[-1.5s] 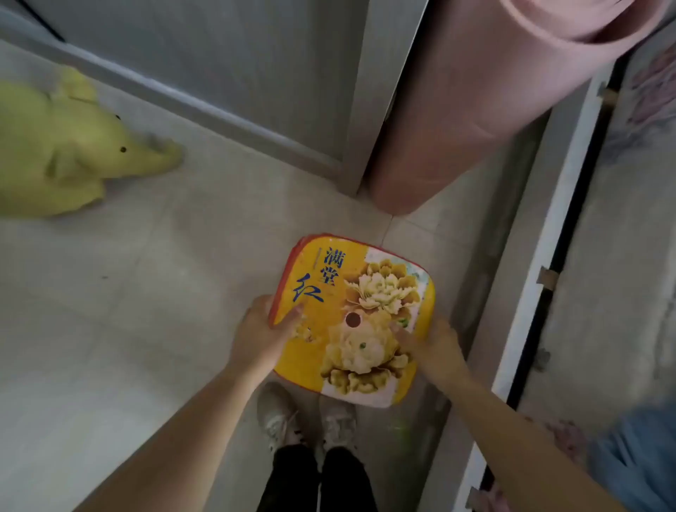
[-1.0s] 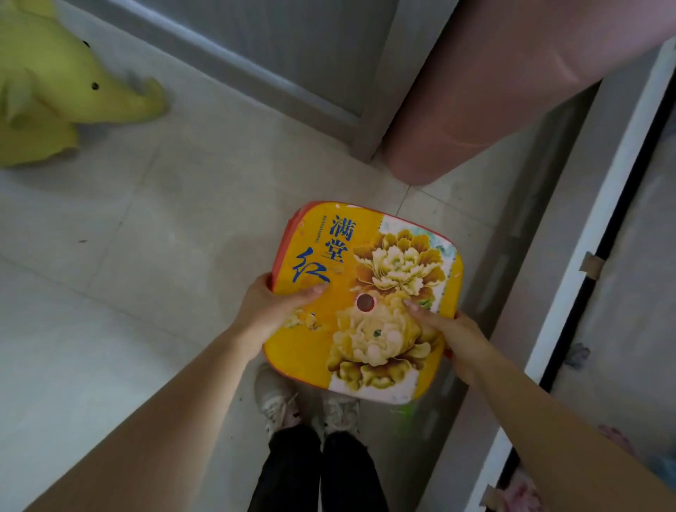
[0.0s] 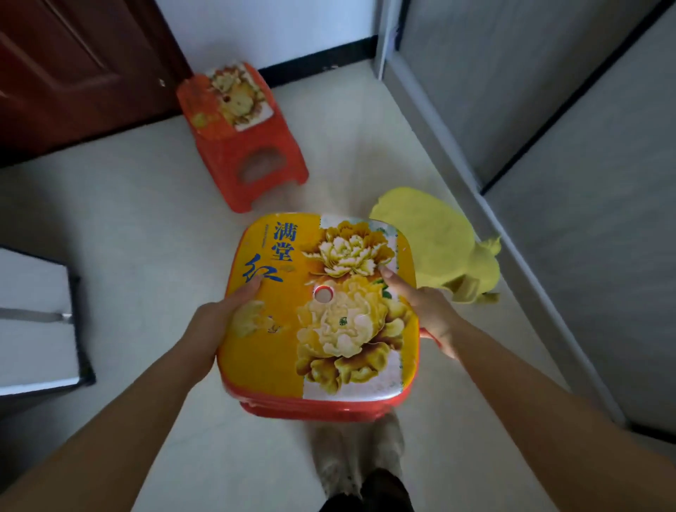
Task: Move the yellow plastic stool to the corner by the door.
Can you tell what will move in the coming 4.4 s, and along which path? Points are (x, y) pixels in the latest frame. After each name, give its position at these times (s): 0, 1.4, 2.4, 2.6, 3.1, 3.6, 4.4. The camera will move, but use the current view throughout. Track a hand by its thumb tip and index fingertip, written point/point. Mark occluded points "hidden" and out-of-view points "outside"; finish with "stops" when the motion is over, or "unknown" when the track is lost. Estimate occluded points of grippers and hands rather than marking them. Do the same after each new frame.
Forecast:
red plastic stool with yellow floral seat: (321, 306) (212, 68) (221, 99) (188, 90) (22, 95) outside outside
left hand: (264, 283)/(268, 298) (175, 60)/(186, 81) (191, 97)/(193, 116) (154, 89)/(160, 111) outside outside outside
right hand: (382, 269)/(383, 303) (224, 34)/(245, 57) (231, 74)/(251, 94) (199, 61)/(223, 82) (13, 48)/(73, 69) outside outside

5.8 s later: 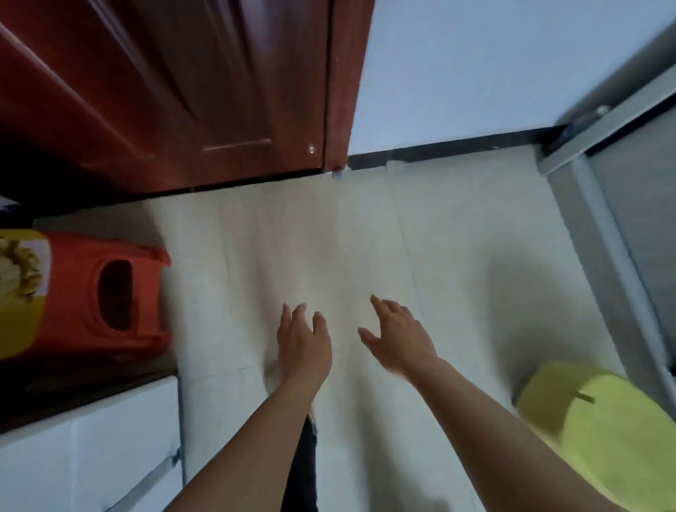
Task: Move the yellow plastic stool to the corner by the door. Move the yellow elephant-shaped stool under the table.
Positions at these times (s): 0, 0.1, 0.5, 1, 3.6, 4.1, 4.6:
yellow elephant-shaped stool: (602, 433) (602, 433) (602, 433) (602, 433) outside outside outside
left hand: (315, 311)/(304, 302) (370, 341)/(354, 324) (577, 501)/(557, 468) (633, 463)/(607, 438) unknown
right hand: (359, 325)/(374, 290) (417, 360)/(432, 325) outside/(637, 499) outside outside outside outside

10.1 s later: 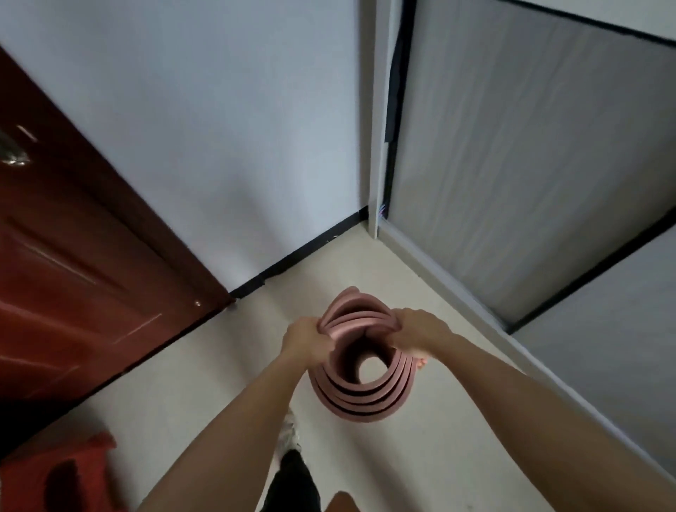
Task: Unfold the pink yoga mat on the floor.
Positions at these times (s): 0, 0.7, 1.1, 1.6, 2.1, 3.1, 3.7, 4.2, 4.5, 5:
pink yoga mat: (361, 357) (337, 319) (320, 344) (326, 340) (332, 342) (336, 354) (337, 366) (342, 368) (346, 373) (360, 390)
left hand: (326, 345)/(334, 339) (287, 296)/(292, 275) (252, 350)/(257, 333) (244, 354)/(249, 341) (263, 331)/(259, 311) (272, 349)/(261, 328) (304, 385)/(313, 370) (315, 410)/(331, 397) (321, 423)/(332, 402) (322, 425)/(331, 398)
right hand: (380, 332)/(386, 332) (327, 316)/(328, 279) (280, 344)/(285, 334) (291, 327)/(299, 315) (294, 333)/(300, 320) (295, 342)/(306, 329) (324, 394)/(338, 384) (336, 427)/(357, 418) (336, 441)/(349, 428) (356, 472)/(379, 463)

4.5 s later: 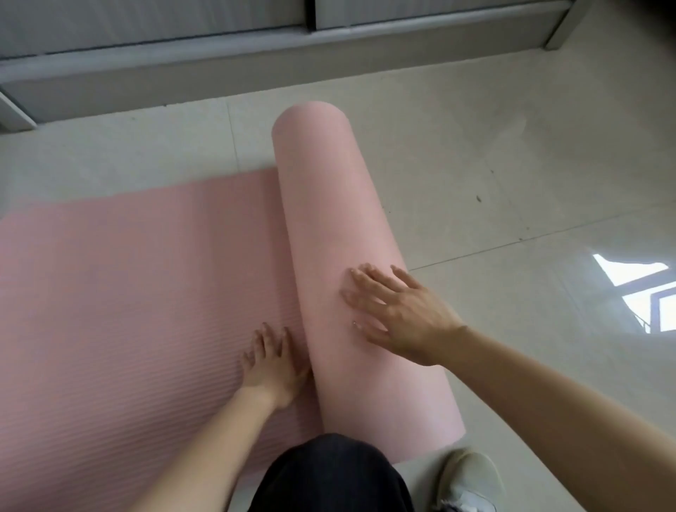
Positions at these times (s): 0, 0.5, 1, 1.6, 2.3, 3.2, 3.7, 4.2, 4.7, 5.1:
pink yoga mat: (254, 306) (307, 296) (400, 266) (441, 240) (461, 227) (584, 228) (631, 209) (666, 198) (644, 182) (630, 183)
left hand: (307, 360)/(283, 326) (311, 361)/(274, 328) (434, 289)/(404, 249) (450, 281)/(410, 248) (453, 276)/(412, 247) (589, 227)/(558, 207) (654, 215)/(630, 192) outside/(663, 156) outside/(663, 157) outside/(654, 161)
right hand: (358, 319)/(343, 283) (415, 310)/(414, 260) (501, 279)/(539, 216) (553, 259)/(542, 210) (618, 227)/(620, 183) outside outside outside outside (674, 122)/outside

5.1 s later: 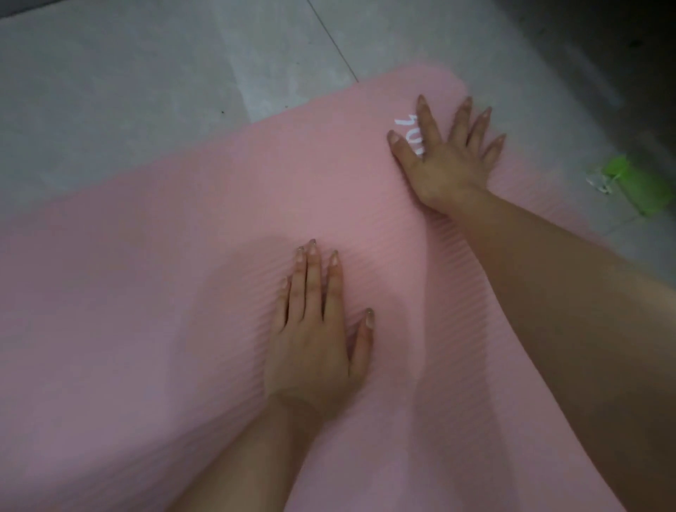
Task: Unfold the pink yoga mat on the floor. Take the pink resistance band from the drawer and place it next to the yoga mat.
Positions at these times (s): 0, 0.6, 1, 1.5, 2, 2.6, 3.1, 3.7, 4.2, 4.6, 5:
pink yoga mat: (296, 306) (300, 471) hidden hidden hidden hidden hidden hidden hidden hidden hidden
left hand: (363, 313)/(328, 257) (382, 364)/(331, 263) outside/(74, 474) outside outside outside outside unknown
right hand: (394, 138)/(423, 102) (527, 332)/(573, 302) (253, 423)/(298, 360) outside outside outside outside unknown

